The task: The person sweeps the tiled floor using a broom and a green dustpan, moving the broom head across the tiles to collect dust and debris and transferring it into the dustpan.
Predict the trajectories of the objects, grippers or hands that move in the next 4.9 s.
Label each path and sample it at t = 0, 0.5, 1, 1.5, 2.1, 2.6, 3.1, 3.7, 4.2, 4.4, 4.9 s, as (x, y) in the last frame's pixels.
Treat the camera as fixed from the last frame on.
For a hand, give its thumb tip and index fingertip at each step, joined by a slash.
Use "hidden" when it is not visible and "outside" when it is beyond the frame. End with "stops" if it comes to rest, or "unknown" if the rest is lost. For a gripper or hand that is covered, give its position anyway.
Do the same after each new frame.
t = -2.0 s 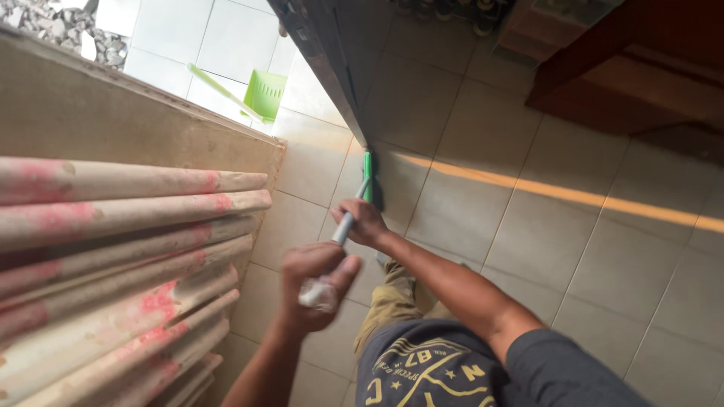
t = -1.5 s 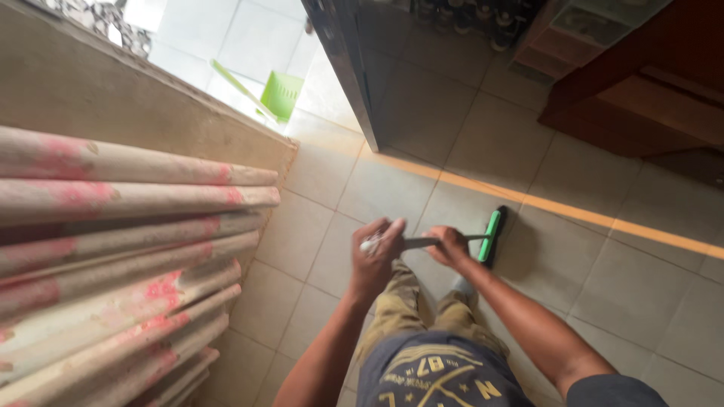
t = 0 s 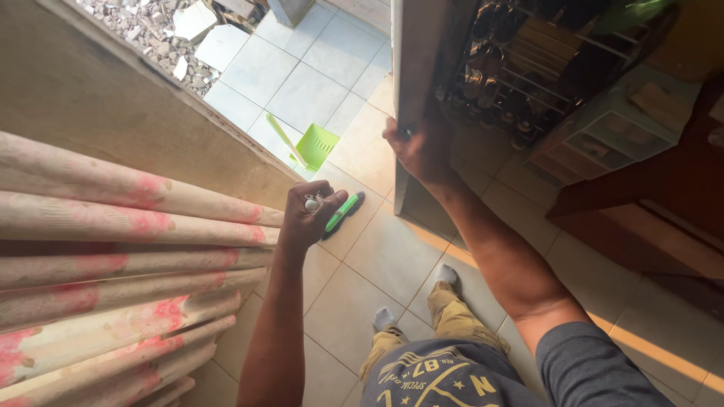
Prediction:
green broom with long handle: (330, 210) (364, 208) (394, 201) (418, 195) (381, 235) (345, 351) (371, 261) (371, 313) (378, 214) (379, 229) (330, 270)
white paneled wooden door: (419, 90) (512, 68) (552, 55) (446, 39) stops
left hand: (342, 193)/(331, 212) (364, 190)/(351, 206) (380, 176)/(363, 202) (412, 169)/(402, 177) (398, 259)/(350, 227) (359, 323)/(362, 340) (391, 238)/(390, 252) (389, 292)/(392, 304) (400, 194)/(396, 210) (402, 213)/(397, 226) (355, 263)/(351, 267)
right hand: (387, 124)/(403, 118) (524, 128)/(535, 105) (672, 69)/(684, 53) outside (360, 222)/(376, 229) (349, 344)/(359, 333) (368, 288)/(384, 282) (381, 303)/(392, 296) (380, 276)/(397, 259) (388, 275)/(409, 256) (334, 252)/(341, 251)

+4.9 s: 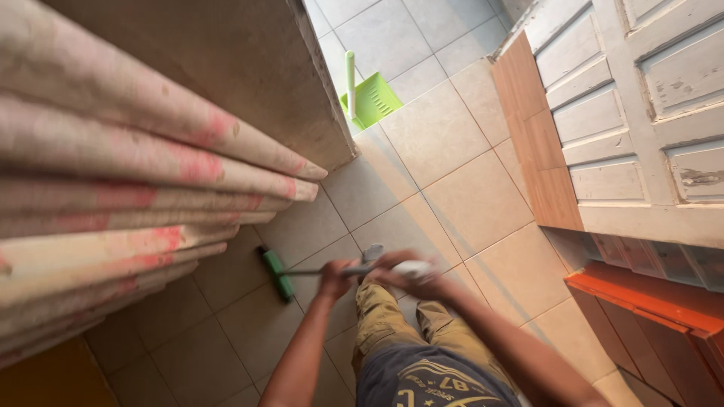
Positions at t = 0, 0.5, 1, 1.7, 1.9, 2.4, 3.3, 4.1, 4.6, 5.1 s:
green broom with long handle: (344, 271) (394, 191) (385, 147) (368, 140) (371, 88) (354, 158) (317, 211) (339, 146) (344, 44) (368, 206)
left hand: (362, 267)/(356, 267) (417, 192)/(404, 205) (406, 147)/(392, 158) (385, 142)/(374, 155) (393, 92)/(376, 99) (366, 168)/(356, 157) (309, 183)/(290, 183) (351, 80)/(350, 91) (334, 61)/(309, 47) (372, 155)/(366, 159)
right hand: (375, 276)/(380, 276) (429, 202)/(449, 206) (387, 153)/(406, 160) (350, 155)/(374, 156) (332, 115)/(354, 120) (338, 163)/(359, 132) (318, 205)/(317, 216) (338, 158)/(336, 171) (342, 46)/(341, 63) (363, 201)/(361, 216)

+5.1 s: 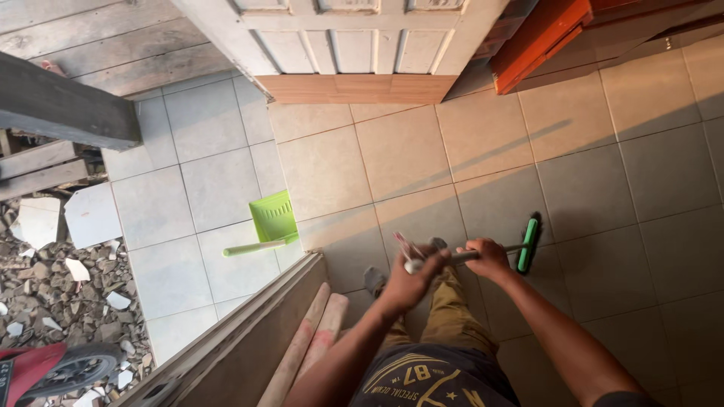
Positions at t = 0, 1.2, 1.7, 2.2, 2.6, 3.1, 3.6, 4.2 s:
green broom with long handle: (472, 254) (483, 182) (541, 167) (364, 170) (423, 189) (278, 177) (383, 198) (286, 192)
left hand: (440, 254)/(440, 260) (565, 211)/(543, 236) (533, 162)/(523, 178) (396, 169)/(392, 183) (378, 176)/(380, 191) (290, 164)/(275, 200) (338, 183)/(343, 200) (234, 213)/(254, 236)
right hand: (450, 248)/(466, 255) (445, 196)/(458, 196) (511, 173)/(528, 177) (347, 183)/(365, 186) (416, 198)/(425, 198) (273, 195)/(292, 195) (379, 211)/(391, 215) (297, 206)/(316, 199)

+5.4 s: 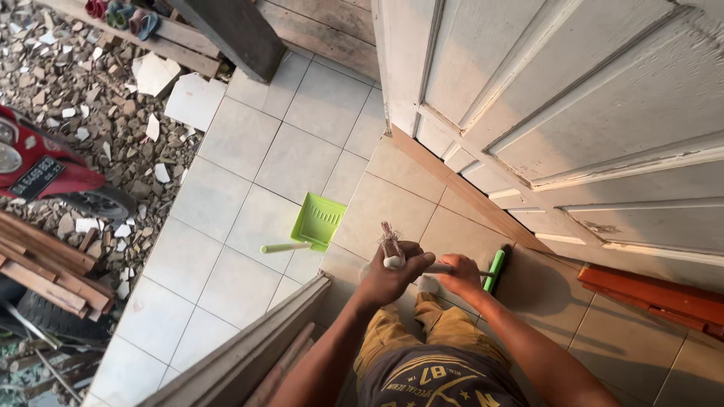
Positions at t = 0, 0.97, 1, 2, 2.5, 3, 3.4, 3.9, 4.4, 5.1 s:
green broom with long handle: (448, 269) (415, 249) (407, 241) (408, 274) (422, 290) (440, 275) (442, 282) (486, 279) (565, 299) (632, 305)
left hand: (424, 254)/(413, 272) (377, 221)/(368, 237) (368, 224)/(363, 238) (409, 301)/(398, 308) (438, 380)/(409, 381) (484, 361)/(460, 361) (470, 390)/(449, 382) (501, 344)/(486, 349) (569, 364)/(549, 361) (670, 364)/(661, 370)
right hand: (434, 269)/(438, 266) (413, 250)/(421, 254) (403, 241)/(413, 247) (392, 260)/(404, 269) (396, 272)/(409, 279) (407, 250)/(417, 261) (413, 267)/(424, 275) (462, 254)/(468, 259) (525, 272)/(533, 279) (579, 293)/(585, 291)

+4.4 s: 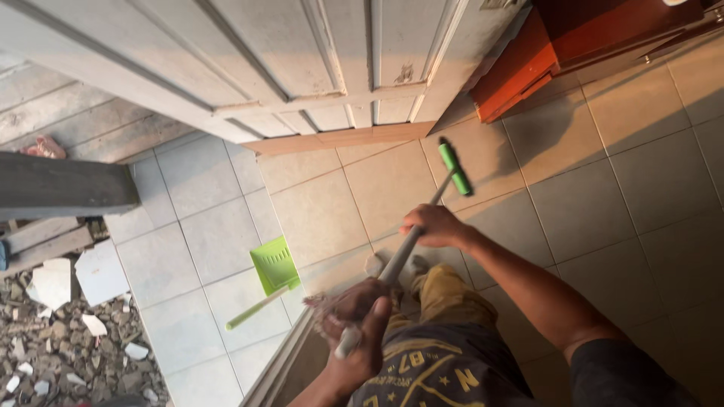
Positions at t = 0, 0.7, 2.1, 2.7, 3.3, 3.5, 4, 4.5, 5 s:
green broom with long handle: (413, 235) (470, 196) (299, 269) (313, 261) (242, 224) (286, 210) (266, 192) (267, 185) (244, 198)
left hand: (386, 297)/(384, 305) (472, 229)/(476, 237) (282, 300)/(273, 320) (254, 271)/(259, 282) (196, 236)/(201, 258) (209, 206)/(217, 228) (225, 183)/(229, 204) (208, 182)/(213, 193) (146, 209)/(165, 225)
right hand: (403, 232)/(415, 232) (460, 211)/(463, 206) (312, 261)/(325, 257) (328, 259)/(343, 257) (269, 231)/(281, 223) (320, 213)/(322, 207) (289, 208)/(297, 201) (300, 201)/(304, 194) (289, 209)/(295, 206)

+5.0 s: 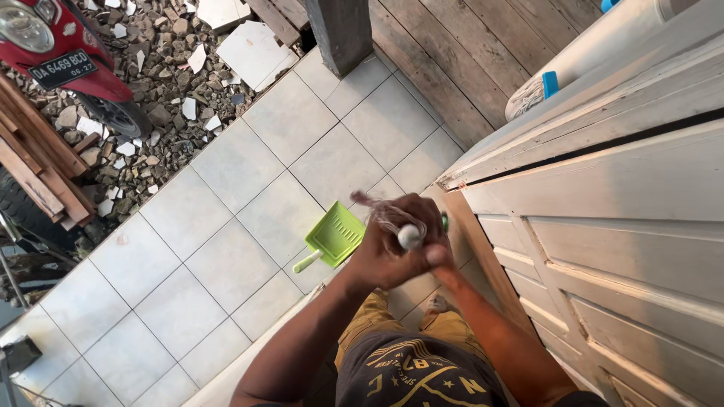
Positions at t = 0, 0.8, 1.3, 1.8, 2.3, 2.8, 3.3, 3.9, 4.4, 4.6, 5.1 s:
green broom with long handle: (428, 231) (393, 249) (356, 221) (321, 238) (280, 304) (322, 237) (354, 249) (343, 276) (359, 282) (382, 260) (394, 237)
left hand: (446, 246)/(421, 247) (402, 246)/(390, 250) (386, 287)/(382, 283) (349, 283)/(335, 288) (305, 273)/(292, 279) (344, 284)/(325, 308) (405, 286)/(386, 306) (383, 313)/(360, 335) (427, 316)/(405, 350) (435, 288)/(417, 316) (466, 225)/(438, 257)
right hand: (407, 233)/(410, 236) (389, 226)/(391, 213) (357, 208)/(375, 213) (335, 222)/(351, 230) (303, 277)/(312, 272) (326, 233)/(330, 221) (353, 242)/(353, 228) (360, 273)/(372, 270) (383, 274)/(368, 258) (394, 251)/(382, 235) (404, 237)/(398, 220)

